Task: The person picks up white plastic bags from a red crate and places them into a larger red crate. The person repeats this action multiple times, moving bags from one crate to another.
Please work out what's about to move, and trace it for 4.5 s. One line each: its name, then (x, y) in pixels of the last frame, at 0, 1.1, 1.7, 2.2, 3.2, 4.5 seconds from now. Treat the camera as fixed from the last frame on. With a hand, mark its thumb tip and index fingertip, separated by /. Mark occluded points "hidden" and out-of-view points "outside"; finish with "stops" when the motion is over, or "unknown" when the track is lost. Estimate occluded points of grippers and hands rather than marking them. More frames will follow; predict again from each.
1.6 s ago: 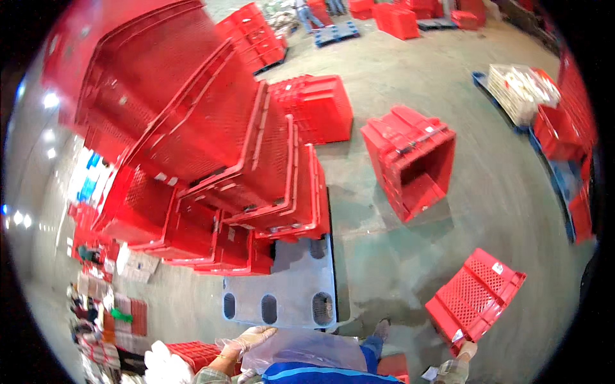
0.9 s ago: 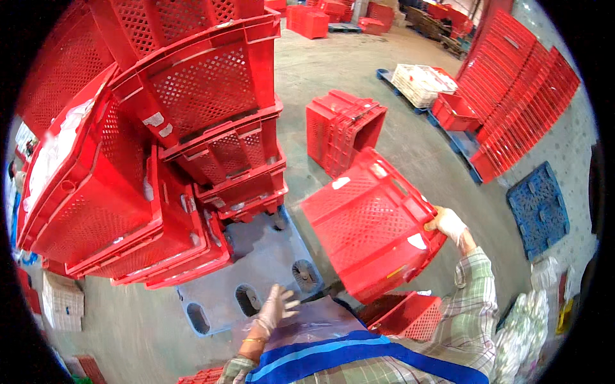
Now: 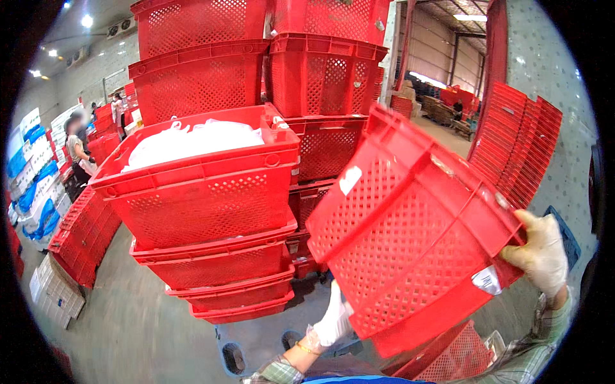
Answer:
red perforated plastic crate: (415, 230) (140, 134) (208, 90) (208, 115) (193, 101) (171, 106)
left hand: (332, 277)/(370, 281) (141, 299)/(151, 241) (186, 317)/(236, 301) (87, 127)/(83, 125) (42, 138)/(49, 129) (36, 135)/(43, 136)

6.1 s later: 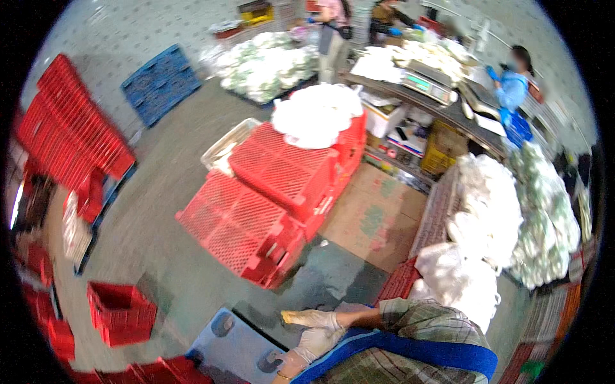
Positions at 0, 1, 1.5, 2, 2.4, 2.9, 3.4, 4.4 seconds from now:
white plastic bag of vegetables: (468, 233) (468, 233) (459, 242) (505, 238) outside hidden hidden hidden
white plastic bag of vegetables: hidden (501, 234) (501, 234) (501, 234) (501, 234) (501, 234) (501, 234) (522, 273)
left hand: (342, 332)/(335, 333) (449, 206)/(450, 208) (466, 239)/(473, 239) (511, 240)/(514, 243) outside (504, 359)/(507, 363) (502, 210)/(511, 190) (550, 262)/(547, 267)
right hand: (295, 332)/(281, 316) (440, 237)/(436, 234) (430, 261)/(427, 260) (483, 255)/(479, 257) outside unknown

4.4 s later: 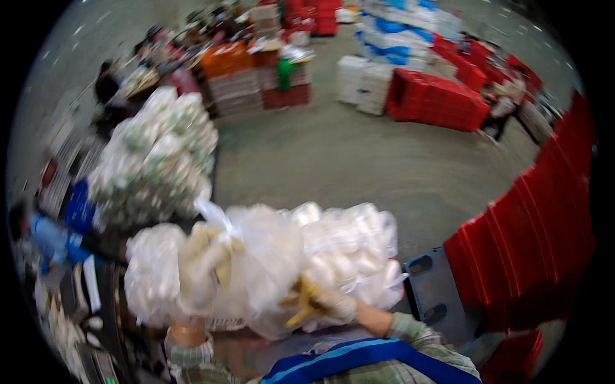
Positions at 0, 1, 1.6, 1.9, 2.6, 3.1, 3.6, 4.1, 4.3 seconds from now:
white plastic bag of vegetables: hidden hidden (167, 274) (178, 283) (466, 236) hidden hidden hidden hidden
left hand: (224, 240)/(234, 245) (362, 224)/(359, 210) (164, 275)/(142, 273) (165, 281)/(160, 275) (486, 267)/(493, 243) (446, 198)/(449, 186) (208, 282)/(195, 281) (220, 248)/(213, 247) (200, 249)/(201, 249)
right hand: (317, 290)/(289, 277) (524, 172)/(512, 160) (353, 294)/(347, 287) (331, 298)/(326, 288) (461, 271)/(433, 258) (570, 132)/(556, 117) (375, 291)/(366, 287) (372, 298)/(366, 293) (357, 292)/(350, 287)

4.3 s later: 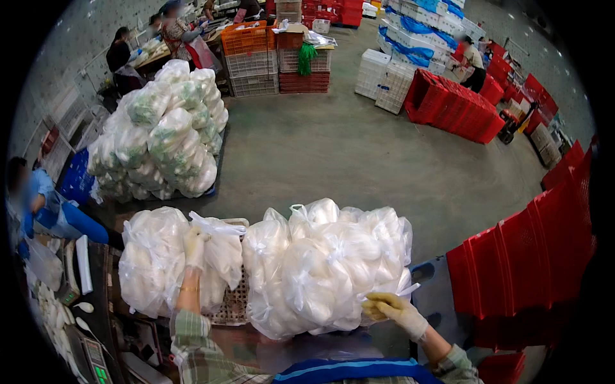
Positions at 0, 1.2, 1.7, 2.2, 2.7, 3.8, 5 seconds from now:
white plastic bag of vegetables: (183, 286) (183, 286) (183, 286) (184, 283) (210, 303) hidden hidden
white plastic bag of vegetables: (144, 276) (144, 276) (144, 276) (144, 276) (144, 276) hidden (157, 289)
left hand: (205, 234)/(206, 234) (379, 240)/(372, 223) (200, 286)/(169, 280) (197, 287)/(171, 271) (178, 279)/(181, 279) (459, 209)/(460, 187) (137, 280)/(140, 270)
right hand: (380, 303)/(370, 296) (522, 196)/(516, 182) (366, 312)/(354, 305) (360, 322)/(350, 313) (350, 324)/(339, 315) (565, 178)/(561, 161) (305, 304)/(297, 294)

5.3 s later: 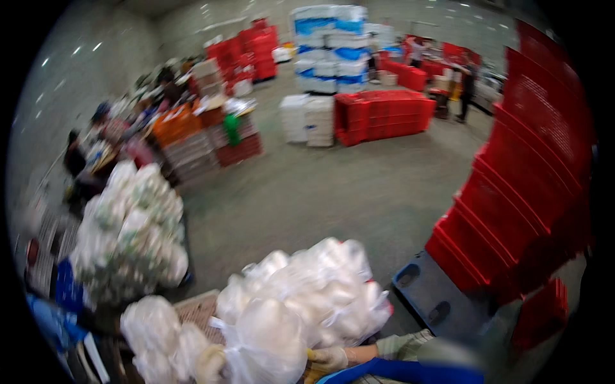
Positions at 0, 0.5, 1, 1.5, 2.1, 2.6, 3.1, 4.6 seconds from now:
white plastic bag of vegetables: (264, 344) (539, 58) hidden hidden hidden hidden hidden hidden
white plastic bag of vegetables: (151, 324) (151, 324) (151, 324) (157, 323) (159, 331) (384, 280) hidden hidden
white plastic bag of vegetables: hidden hidden (152, 367) (152, 367) (152, 367) hidden hidden (145, 354)
left hand: (221, 355)/(226, 351) (530, 108)/(517, 51) (277, 292)/(247, 269) (156, 336)/(141, 342) (153, 338)/(156, 337) (409, 281)/(410, 278) (449, 195)/(445, 181) (144, 357)/(141, 342)
right hand: (301, 345)/(270, 355) (571, 96)/(544, 65) (407, 254)/(396, 250) (310, 352)/(308, 348) (278, 343)/(271, 334) (385, 307)/(358, 308) (546, 65)/(540, 60) (274, 349)/(267, 346)

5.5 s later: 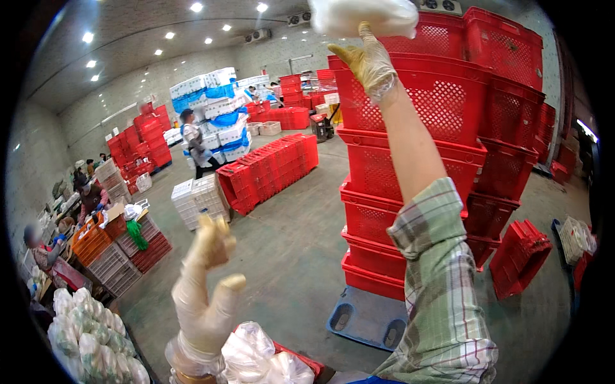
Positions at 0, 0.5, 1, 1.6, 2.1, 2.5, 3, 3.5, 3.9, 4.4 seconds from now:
white plastic bag of vegetables: outside outside outside outside (231, 329) (371, 25) hidden hidden hidden hidden
white plastic bag of vegetables: hidden hidden hidden hidden hidden hidden hidden hidden outside (260, 230)
left hand: (245, 277)/(206, 221) outside unknown
right hand: (363, 23)/(347, 31) (258, 383)/(250, 377) outside outside (272, 363)/(253, 362) (327, 49)/(337, 47) outside outside outside (277, 262)/(257, 262)

